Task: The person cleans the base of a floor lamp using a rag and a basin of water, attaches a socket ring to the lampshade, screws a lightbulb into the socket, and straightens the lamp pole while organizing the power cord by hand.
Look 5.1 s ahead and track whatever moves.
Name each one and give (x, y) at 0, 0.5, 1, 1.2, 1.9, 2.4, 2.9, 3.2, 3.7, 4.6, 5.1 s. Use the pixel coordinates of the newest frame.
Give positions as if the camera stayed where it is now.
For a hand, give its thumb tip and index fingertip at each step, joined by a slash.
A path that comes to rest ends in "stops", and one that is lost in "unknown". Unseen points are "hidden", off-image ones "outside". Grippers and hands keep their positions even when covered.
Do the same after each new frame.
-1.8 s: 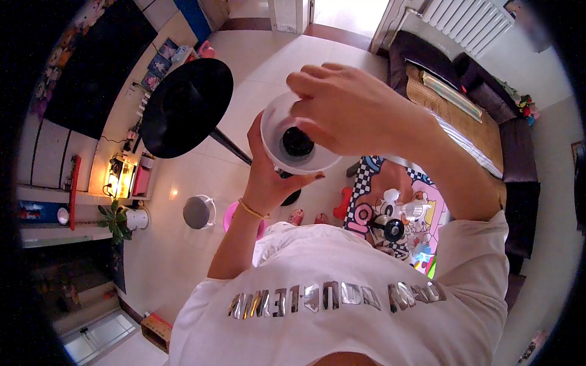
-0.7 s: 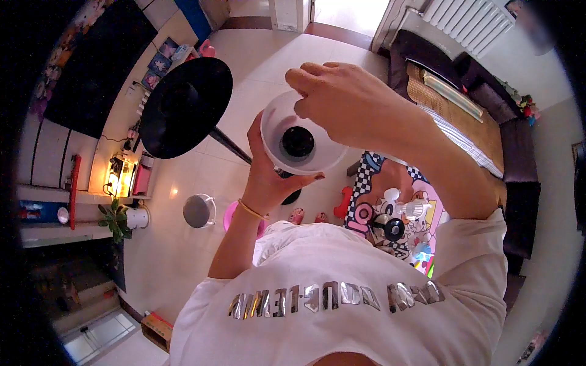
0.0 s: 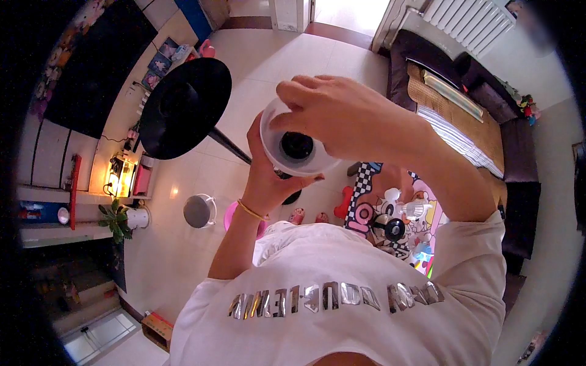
right hand: (317, 128)/(283, 126) (313, 138)/(294, 137) (313, 144)/(294, 139) (327, 133)/(309, 127) (318, 150)/(291, 145) (322, 146)/(301, 143) (322, 149)/(301, 145) (320, 147)/(295, 146) (325, 162)/(301, 156) (322, 152)/(299, 147) (325, 148)/(301, 142)

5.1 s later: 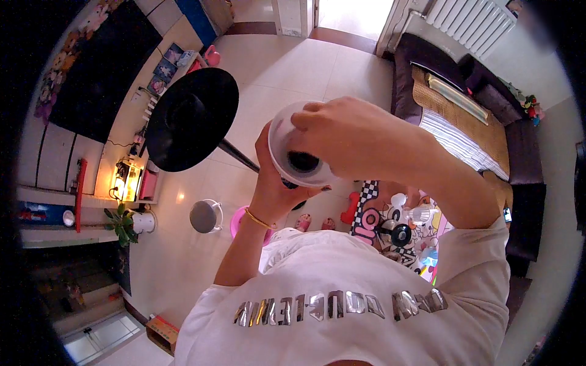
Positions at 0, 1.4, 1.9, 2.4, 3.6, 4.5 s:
right hand: (331, 155)/(307, 149) (327, 163)/(309, 156) (327, 174)/(308, 168) (328, 169)/(308, 159) (313, 155)/(305, 140) (310, 163)/(310, 144)

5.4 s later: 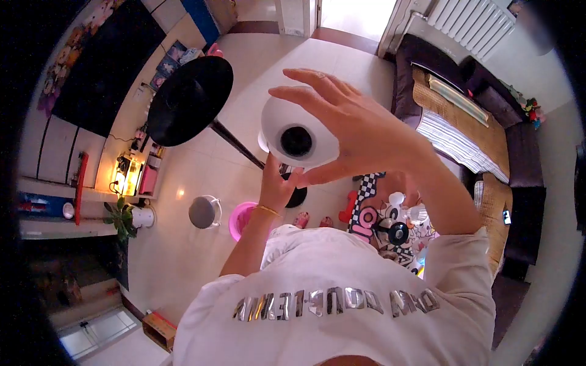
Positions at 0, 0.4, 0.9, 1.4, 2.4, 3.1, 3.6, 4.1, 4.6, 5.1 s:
black floor lamp: (252, 157) (257, 160) (248, 137) (252, 145) (263, 162) stops
small white lampshade: (299, 131) (306, 139) (301, 170) (312, 195) (307, 183) stops
left hand: (302, 169)/(288, 147) (296, 169)/(295, 155) (310, 172)/(305, 156) (321, 184)/(309, 159) (271, 237)/(244, 196) (204, 296)/(196, 284) (191, 275)/(185, 264) (183, 231)/(178, 221) (188, 233)/(186, 224) (209, 245)/(208, 236)
right hand: (303, 169)/(279, 91) (309, 174)/(283, 103) (312, 198)/(278, 144) (320, 239)/(293, 170) (277, 291)/(237, 259) (208, 306)/(191, 290) (199, 273)/(183, 256) (200, 220)/(187, 204) (201, 232)/(195, 218) (217, 242)/(215, 231)

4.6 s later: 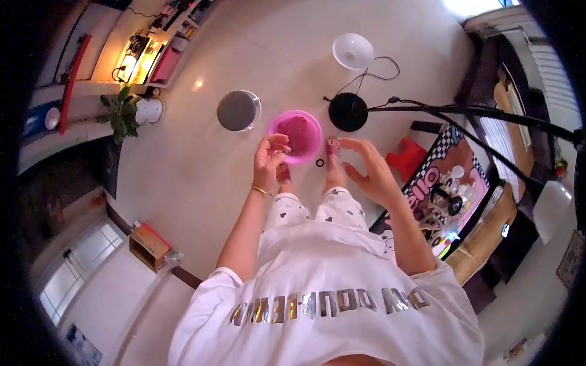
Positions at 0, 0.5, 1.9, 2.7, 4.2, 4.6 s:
black socket ring: (320, 163) (320, 163) (319, 163) (311, 186) (343, 250) (365, 224)
left hand: (285, 154)/(284, 138) (287, 168)/(287, 154) (316, 167)/(314, 164) (311, 192)/(311, 186) (272, 214)/(285, 213) (267, 177)/(280, 173)
right hand: (346, 167)/(344, 141) (311, 169)/(315, 154) (321, 162)/(324, 161) (317, 183)/(315, 178) (360, 241)/(352, 229) (381, 212)/(371, 200)

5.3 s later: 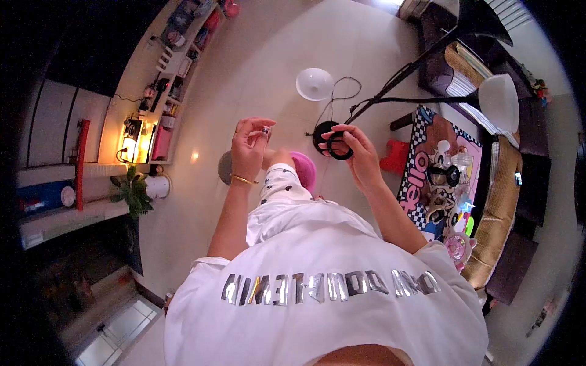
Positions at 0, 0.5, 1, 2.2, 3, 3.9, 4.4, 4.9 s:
black socket ring: (341, 145) (309, 51) (308, 38) hidden hidden outside outside outside
large white lampshade: (314, 84) (314, 84) (314, 84) (315, 86) (319, 53) outside outside outside
left hand: (265, 134)/(268, 123) (255, 45)/(261, 39) (270, 31)/(277, 29) (295, 88)/(292, 88) (294, 57)/(295, 58) outside outside outside
right hand: (347, 132)/(336, 129) (316, 44)/(310, 44) (317, 32)/(311, 35) (320, 99)/(322, 109) (326, 72)/(326, 75) outside outside outside

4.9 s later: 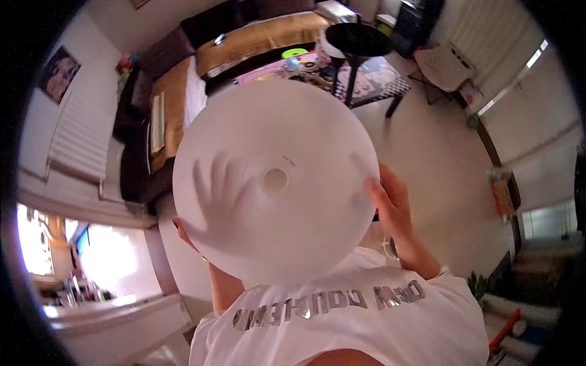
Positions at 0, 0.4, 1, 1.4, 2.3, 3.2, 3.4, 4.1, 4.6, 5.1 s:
black socket ring: (375, 216) (441, 227) hidden hidden hidden (486, 13) outside (353, 28) (360, 32) (360, 33)
large white lampshade: (276, 180) (338, 155) (416, 10) outside (367, 10) (361, 15) (361, 15) (350, 19) (359, 15) (358, 17)
left hand: (171, 223)/(199, 163) (159, 188)/(225, 109) (157, 30)/outside outside (242, 11)/(254, 8) outside (287, 40)/(290, 7) (285, 56)/(267, 38) (297, 51)/(279, 30) (295, 54)/(276, 32)
right hand: (369, 180)/(360, 163) (453, 186)/(434, 160) (513, 57)/(489, 51) (473, 10)/(455, 18) (454, 18)/(442, 30) outside outside (356, 46)/(340, 23) (375, 46)/(346, 24) (374, 44)/(351, 26)

